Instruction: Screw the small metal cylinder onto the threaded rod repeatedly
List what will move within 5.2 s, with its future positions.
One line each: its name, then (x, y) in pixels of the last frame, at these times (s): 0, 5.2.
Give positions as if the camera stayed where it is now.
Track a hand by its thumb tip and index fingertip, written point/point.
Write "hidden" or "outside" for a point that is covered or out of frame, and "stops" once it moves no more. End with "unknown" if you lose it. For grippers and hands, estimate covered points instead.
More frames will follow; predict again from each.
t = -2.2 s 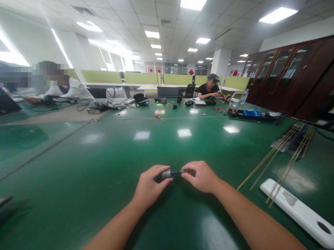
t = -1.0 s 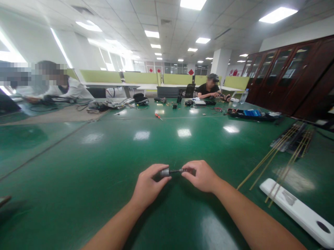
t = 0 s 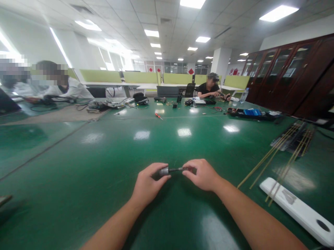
right hand: (184, 173)/(182, 172) (182, 181)/(178, 175)

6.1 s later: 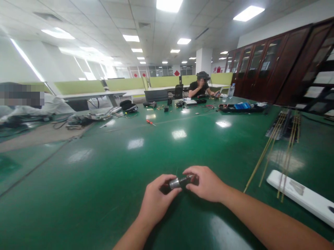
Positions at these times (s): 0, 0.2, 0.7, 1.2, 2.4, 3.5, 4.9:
right hand: (188, 186)/(182, 176) (188, 187)/(183, 180) (187, 188)/(184, 185) (186, 188)/(183, 186) (187, 187)/(185, 185) stops

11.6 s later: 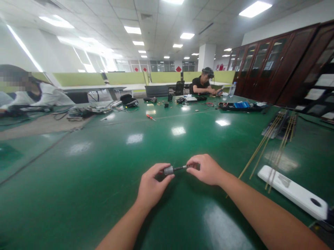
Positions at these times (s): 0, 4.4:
small metal cylinder: (168, 171) (130, 184)
left hand: (172, 175)/(171, 167) (139, 192)/(130, 180)
right hand: (188, 170)/(187, 169) (181, 184)/(176, 178)

